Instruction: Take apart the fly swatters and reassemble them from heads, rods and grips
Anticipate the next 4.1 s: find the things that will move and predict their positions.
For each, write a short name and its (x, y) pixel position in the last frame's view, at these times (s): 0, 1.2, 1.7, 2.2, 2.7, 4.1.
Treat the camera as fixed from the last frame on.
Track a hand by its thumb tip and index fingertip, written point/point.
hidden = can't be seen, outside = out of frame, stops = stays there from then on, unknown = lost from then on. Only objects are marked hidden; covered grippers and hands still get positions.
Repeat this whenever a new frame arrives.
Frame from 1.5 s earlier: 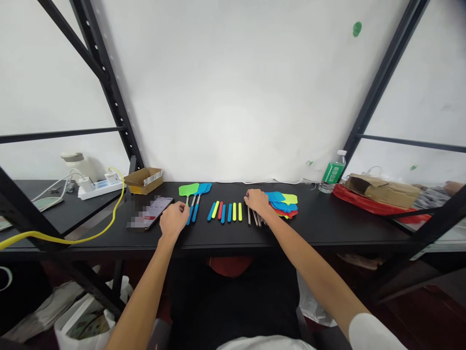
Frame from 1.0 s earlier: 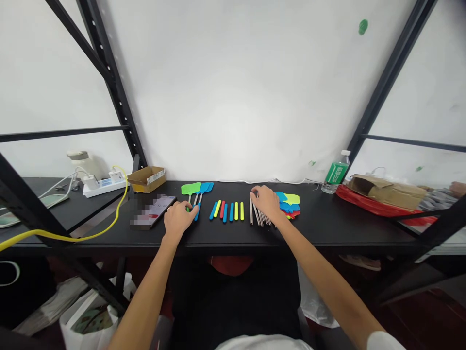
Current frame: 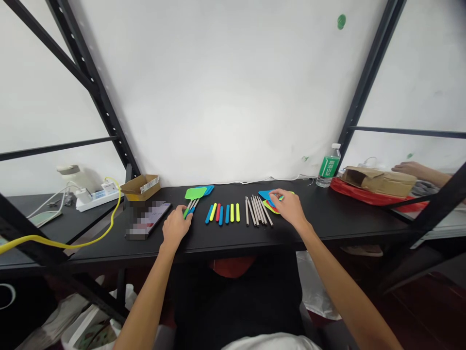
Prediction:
green fly swatter head: (195, 193) (297, 195) (302, 197) (304, 195) (317, 196) (344, 196)
green handle grip: (186, 213) (248, 214) (242, 207) (245, 210) (242, 215) (224, 202)
metal rod: (190, 204) (265, 206) (270, 203) (270, 204) (271, 209) (275, 198)
left hand: (190, 213)/(185, 209) (248, 220)/(250, 210) (236, 210)/(231, 211) (234, 212)/(225, 224) (232, 209)/(216, 226) (212, 197)/(201, 218)
right hand: (273, 196)/(269, 196) (255, 195)/(260, 216) (259, 194)/(268, 213) (258, 196)/(269, 214) (262, 201)/(271, 221) (283, 190)/(289, 210)

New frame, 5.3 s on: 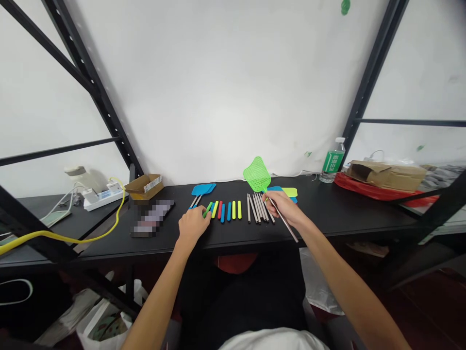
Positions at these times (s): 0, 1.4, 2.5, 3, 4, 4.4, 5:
green fly swatter head: (257, 175) (160, 172) (176, 172) (178, 172) (286, 190) (283, 195) (280, 191)
metal rod: (282, 218) hidden (245, 209) stops
left hand: (209, 213)/(205, 212) (192, 186)/(194, 199) (190, 187)/(192, 204) (191, 188)/(191, 205) (193, 207)/(191, 207) (190, 215)/(189, 210) (194, 213)/(191, 211)
right hand: (265, 194)/(264, 200) (249, 201)/(257, 213) (239, 193)/(239, 188) (239, 199)/(239, 196) (290, 190)/(292, 186) (292, 193)/(295, 191) (295, 193)/(296, 193)

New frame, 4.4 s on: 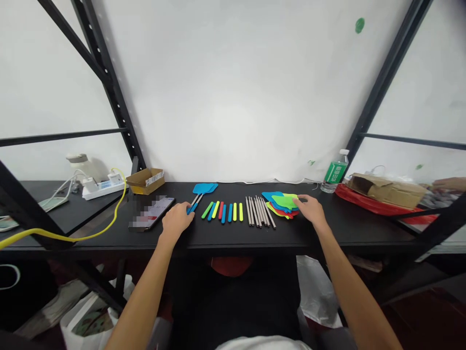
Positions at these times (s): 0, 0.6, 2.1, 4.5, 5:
left hand: (192, 213)/(190, 207) (196, 211)/(192, 208) (196, 211)/(193, 208) (200, 209)/(194, 207) (202, 208)/(195, 206)

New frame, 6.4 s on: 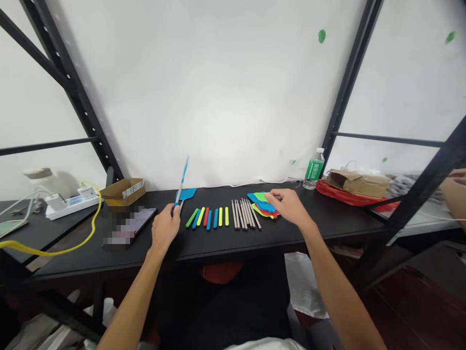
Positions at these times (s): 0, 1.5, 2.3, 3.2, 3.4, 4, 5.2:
blue fly swatter head: (186, 168) (294, 198) (329, 198) (254, 182) (253, 182) (246, 183) (213, 195)
blue handle grip: (175, 208) (230, 212) (178, 212) (190, 216) (192, 215) (192, 215) (190, 219)
metal rod: (179, 193) (259, 205) (278, 189) (282, 220) (282, 219) (275, 220) (249, 247)
left hand: (178, 207)/(179, 208) (218, 213)/(208, 230) (175, 214)/(173, 213) (192, 220)/(186, 222) (194, 221)/(188, 225) (193, 220)/(189, 223) (226, 214)/(232, 218)
right hand: (266, 194)/(273, 206) (251, 198)/(262, 215) (282, 187)/(273, 189) (262, 198)/(265, 203) (264, 198)/(264, 205) (258, 200)/(261, 206) (229, 219)/(236, 228)

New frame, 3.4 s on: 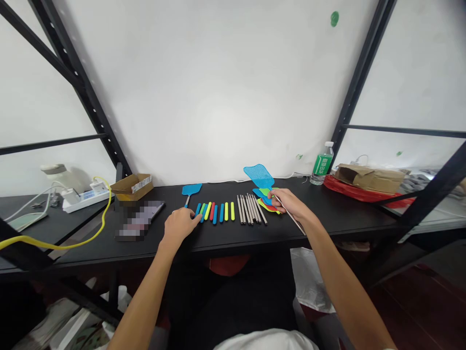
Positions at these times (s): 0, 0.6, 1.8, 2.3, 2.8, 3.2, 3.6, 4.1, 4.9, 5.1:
blue fly swatter head: (259, 177) (252, 178) (218, 190) (206, 187) (155, 176) (147, 177) (153, 177) (197, 186) (274, 194) (273, 196)
metal rod: (289, 214) (282, 215) (257, 241) (248, 239) (240, 206) (233, 204) (236, 214) stops
left hand: (200, 215)/(195, 219) (200, 214)/(195, 217) (233, 208)/(238, 212) (223, 201)/(215, 212) (184, 188)/(174, 202) (181, 188)/(171, 202) (185, 189)/(175, 202) (212, 199)/(207, 204) (185, 213)/(176, 214) (186, 216)/(180, 217)
right hand: (271, 193)/(271, 199) (265, 195)/(267, 201) (236, 213)/(243, 222) (230, 214)/(233, 225) (236, 184)/(234, 185) (232, 186)/(231, 181) (232, 199)/(233, 196) (226, 188)/(221, 199) (284, 193)/(286, 200) (284, 195)/(286, 204)

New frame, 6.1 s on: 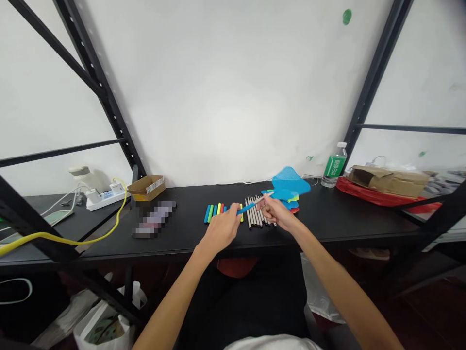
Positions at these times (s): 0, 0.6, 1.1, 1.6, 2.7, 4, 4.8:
blue fly swatter head: (290, 184) (298, 199) (311, 201) (332, 197) (239, 185) (165, 181) (174, 181)
blue handle grip: (245, 209) (247, 209) (241, 208) (205, 194) hidden (203, 213) (203, 213)
metal rod: (264, 198) (270, 205) (270, 205) (280, 193) (271, 232) (257, 208) hidden
left hand: (239, 215)/(240, 211) (238, 213)/(236, 213) (228, 202)/(218, 221) (196, 195)/(196, 207) (234, 206)/(232, 214) (188, 188)/(185, 195) (196, 188)/(193, 198)
right hand: (264, 195)/(260, 211) (263, 198)/(273, 211) (261, 198)/(269, 214) (284, 189)/(280, 195) (252, 205)/(255, 214) (249, 189)/(249, 184) (243, 198)/(242, 196)

